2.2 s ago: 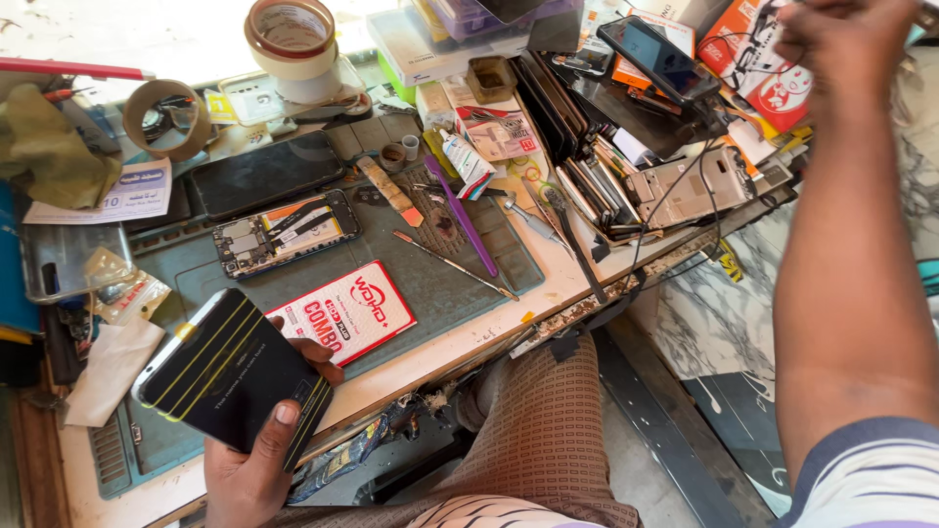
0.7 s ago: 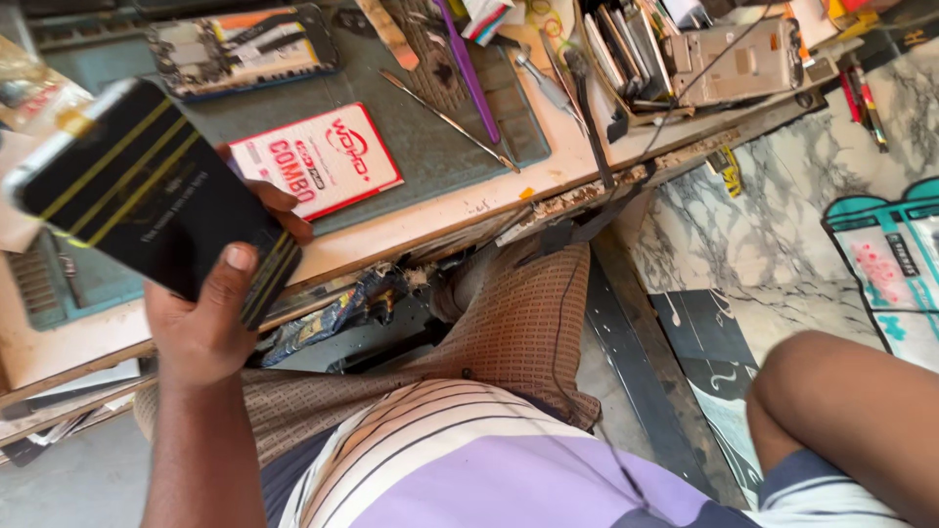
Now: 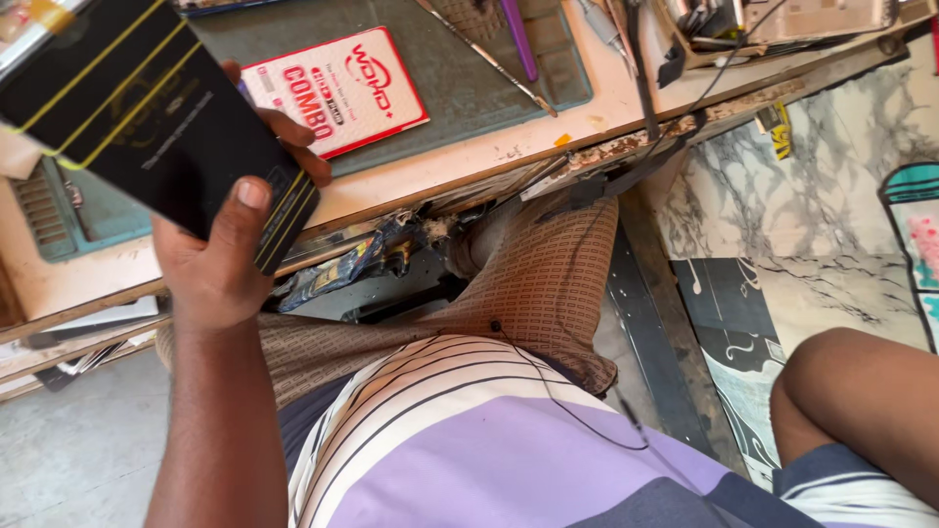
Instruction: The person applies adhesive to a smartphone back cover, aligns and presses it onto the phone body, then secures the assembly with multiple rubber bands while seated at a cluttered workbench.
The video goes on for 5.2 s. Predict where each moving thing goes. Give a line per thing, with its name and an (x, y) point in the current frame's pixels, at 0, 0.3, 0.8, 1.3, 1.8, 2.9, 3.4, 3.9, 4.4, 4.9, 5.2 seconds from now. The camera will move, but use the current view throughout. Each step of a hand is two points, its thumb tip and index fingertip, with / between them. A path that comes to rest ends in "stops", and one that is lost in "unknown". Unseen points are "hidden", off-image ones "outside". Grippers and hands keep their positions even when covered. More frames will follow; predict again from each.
smartphone with black screen film and white back: (161, 125) (154, 126) (154, 114) (183, 117) (195, 110) (175, 123) (225, 183) (309, 236) (351, 233) (413, 185) (303, 195)
yellow rubber band: outside outside outside outside outside hidden (520, 118) (434, 195) (462, 202) (379, 332) (442, 206)
left hand: (263, 181)/(235, 89) (261, 186)/(234, 90) (264, 174)/(239, 80) (257, 166)/(262, 110) (261, 160)/(281, 128) (136, 135)/(248, 70) (210, 219)/(313, 138) (273, 277)/(390, 163) (362, 285)/(429, 233) (411, 254)/(381, 194) (351, 268)/(373, 194)
right hand: (727, 391)/(706, 358) (615, 363)/(607, 335) (498, 333)/(503, 306) (632, 244)/(616, 215) (660, 161)/(660, 143) outside (544, 118)/(533, 118) (473, 191)/(417, 164) (579, 158)/(437, 133) (433, 485)/(376, 325) (549, 178)/(561, 177)

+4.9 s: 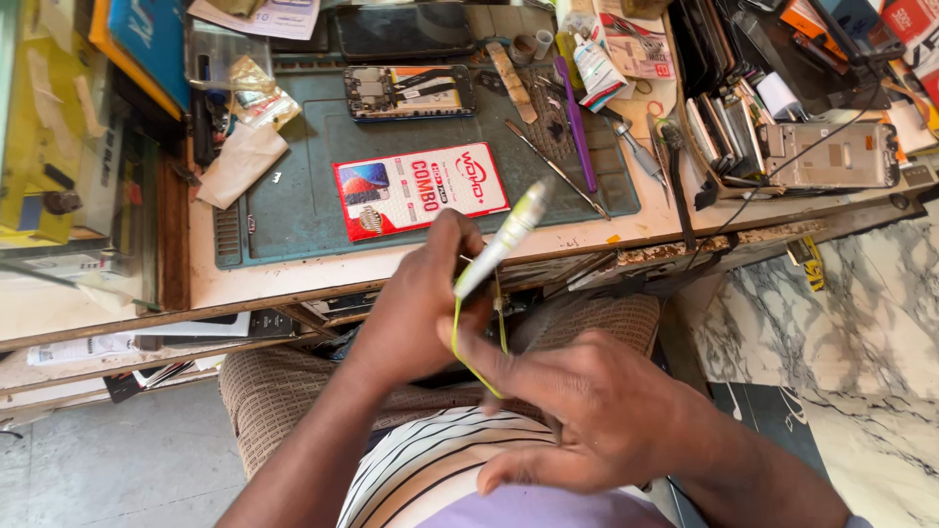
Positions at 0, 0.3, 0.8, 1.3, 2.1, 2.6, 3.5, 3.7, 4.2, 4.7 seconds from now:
smartphone with black screen film and white back: (496, 246) (425, 242) (361, 241) (495, 274) (476, 247) (457, 275) (422, 274) (424, 276) (421, 271) (457, 291)
yellow rubber band: (472, 349) (506, 269) (519, 257) (564, 236) (473, 286) (462, 298) (485, 284) (495, 289) (508, 270) (551, 274)
left hand: (485, 300)/(470, 250) (453, 299)/(472, 248) (432, 314)/(457, 230) (470, 329)/(504, 242) (465, 318)/(488, 265) (462, 319)/(500, 294) (453, 323)/(482, 278) (451, 322)/(480, 271) (474, 331)/(494, 258) (495, 355)/(522, 281)
right hand: (503, 486)/(471, 343) (598, 254)/(607, 255) outside/(780, 197) (756, 242)/(546, 165) (516, 304)/(514, 292) (517, 309)/(517, 300) (565, 282)/(591, 272) (602, 287)/(635, 286) (836, 237)/(638, 208) (733, 192)/(548, 191)

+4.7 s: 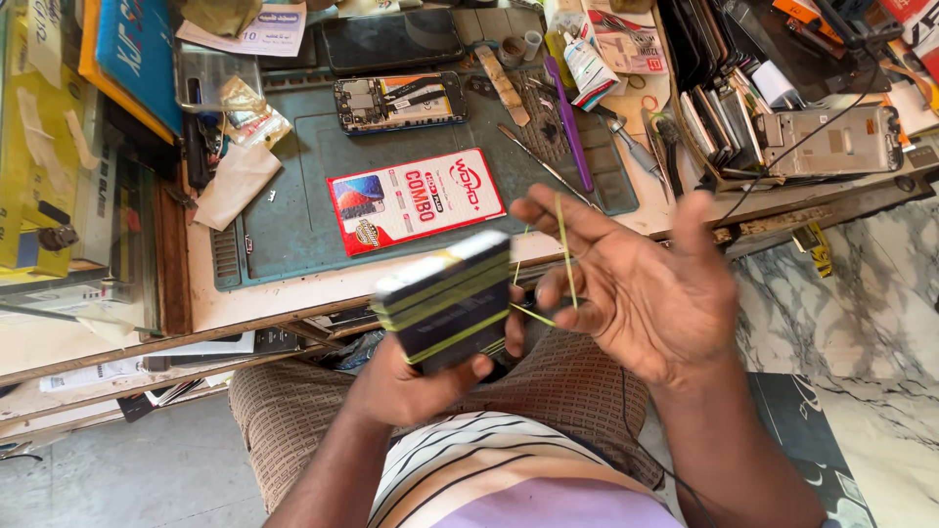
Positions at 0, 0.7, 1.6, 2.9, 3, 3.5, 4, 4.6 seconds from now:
smartphone with black screen film and white back: (448, 304) (512, 282) (452, 320) (459, 312) (460, 309) (468, 317) stops
yellow rubber band: (536, 286) (481, 327) (455, 329) (473, 318) stops
left hand: (488, 367)/(512, 290) (490, 343)/(477, 281) (445, 347)/(503, 311) (382, 290)/(505, 304) (378, 287)/(504, 298) (404, 283)/(515, 295) (417, 303)/(518, 298) (416, 288)/(515, 291)
right hand: (714, 194)/(533, 199) (500, 357)/(506, 339) (505, 306)/(544, 305) (530, 324)/(515, 323) (536, 324)/(519, 313) (537, 313)/(525, 295) stops

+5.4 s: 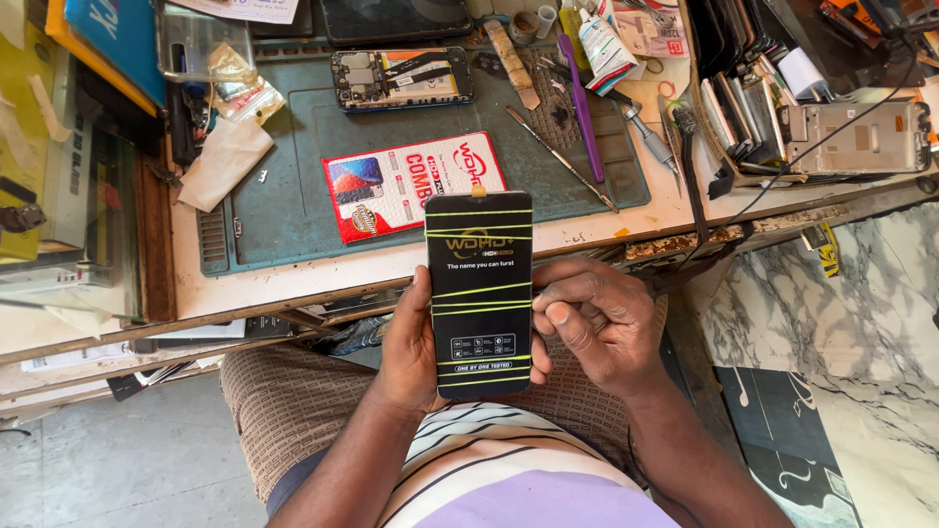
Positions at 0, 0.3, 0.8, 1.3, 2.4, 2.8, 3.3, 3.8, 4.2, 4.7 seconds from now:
smartphone with black screen film and white back: (480, 295) (478, 287) (478, 257) (492, 233) (508, 240) (492, 263) stops
yellow rubber band: (484, 302) (481, 296) (483, 267) (501, 254) (516, 250) (506, 270) stops
left hand: (413, 268)/(525, 280) (412, 257)/(526, 272) (420, 243)/(515, 242) (452, 269)/(473, 204) (474, 311)/(423, 172) (399, 264)/(429, 213) (385, 257)/(427, 225) (394, 255)/(432, 225) (390, 248)/(429, 220) (398, 246)/(443, 229)
right hand: (555, 311)/(540, 308) (552, 309)/(535, 306) (537, 318)/(555, 217) (485, 338)/(551, 198) (511, 325)/(566, 203) (518, 299)/(570, 247) (515, 315)/(566, 244) (506, 325)/(553, 238) (503, 329)/(557, 231) (500, 334)/(535, 224)

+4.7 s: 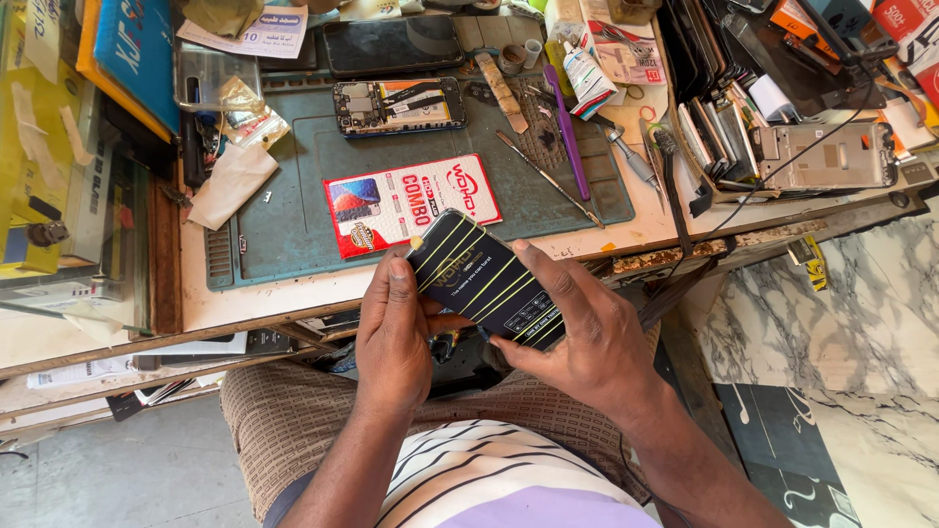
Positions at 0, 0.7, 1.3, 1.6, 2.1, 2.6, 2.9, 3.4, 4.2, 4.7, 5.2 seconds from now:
smartphone with black screen film and white back: (487, 279) (507, 261) (513, 260) (514, 261) (517, 261) (523, 262) (523, 260) (554, 290) (514, 339) (503, 310) (507, 315)
yellow rubber band: (497, 287) (515, 269) (522, 276) (524, 275) (525, 275) (531, 275) (532, 276) (558, 296) hidden hidden hidden
left hand: (396, 264)/(439, 247) (434, 286)/(426, 195) (488, 304)/(456, 223) (484, 289)/(468, 220) (456, 255)/(500, 275) (482, 267)/(510, 254) (479, 271)/(492, 242) (517, 334)/(553, 261) (554, 349)/(563, 329) (540, 340)/(536, 322) (532, 354)/(538, 337)
right hand: (496, 347)/(525, 240) (505, 346)/(553, 219) (519, 355)/(538, 230) (522, 357)/(533, 237) (503, 355)/(544, 233) (500, 351)/(550, 229) (526, 354)/(546, 241) (646, 331)/(511, 327) (628, 346)/(540, 318) (535, 300)/(544, 285) (537, 307)/(551, 291)

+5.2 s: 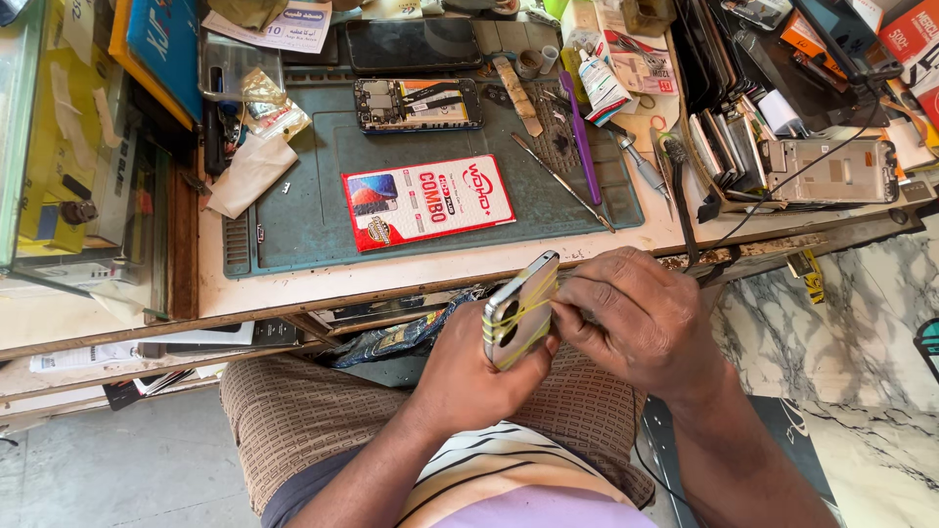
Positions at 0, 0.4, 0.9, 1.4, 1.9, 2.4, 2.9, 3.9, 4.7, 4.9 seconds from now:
smartphone with black screen film and white back: (521, 312) (518, 338) (504, 335) (486, 273) (579, 290) (577, 295) (571, 296) (565, 270) (537, 272) (535, 267)
yellow rubber band: hidden hidden hidden hidden (585, 293) (580, 299) (574, 300) (567, 282) (542, 295) (538, 281)
left hand: (546, 351)/(551, 334) (552, 354)/(559, 332) (531, 337)/(554, 315) (532, 281)/(524, 263) (547, 291)/(533, 282) (507, 266)/(511, 218) (489, 258)/(499, 213) (508, 274)/(497, 210) (523, 285)/(496, 214) (477, 268)/(487, 208)
right hand: (552, 305)/(568, 290) (562, 301)/(577, 284) (563, 293)/(571, 272) (493, 377)/(547, 246) (658, 347)/(549, 307) (667, 327)/(547, 299) (661, 329)/(542, 300) (625, 329)/(528, 286) (551, 352)/(542, 259) (540, 358)/(554, 244)

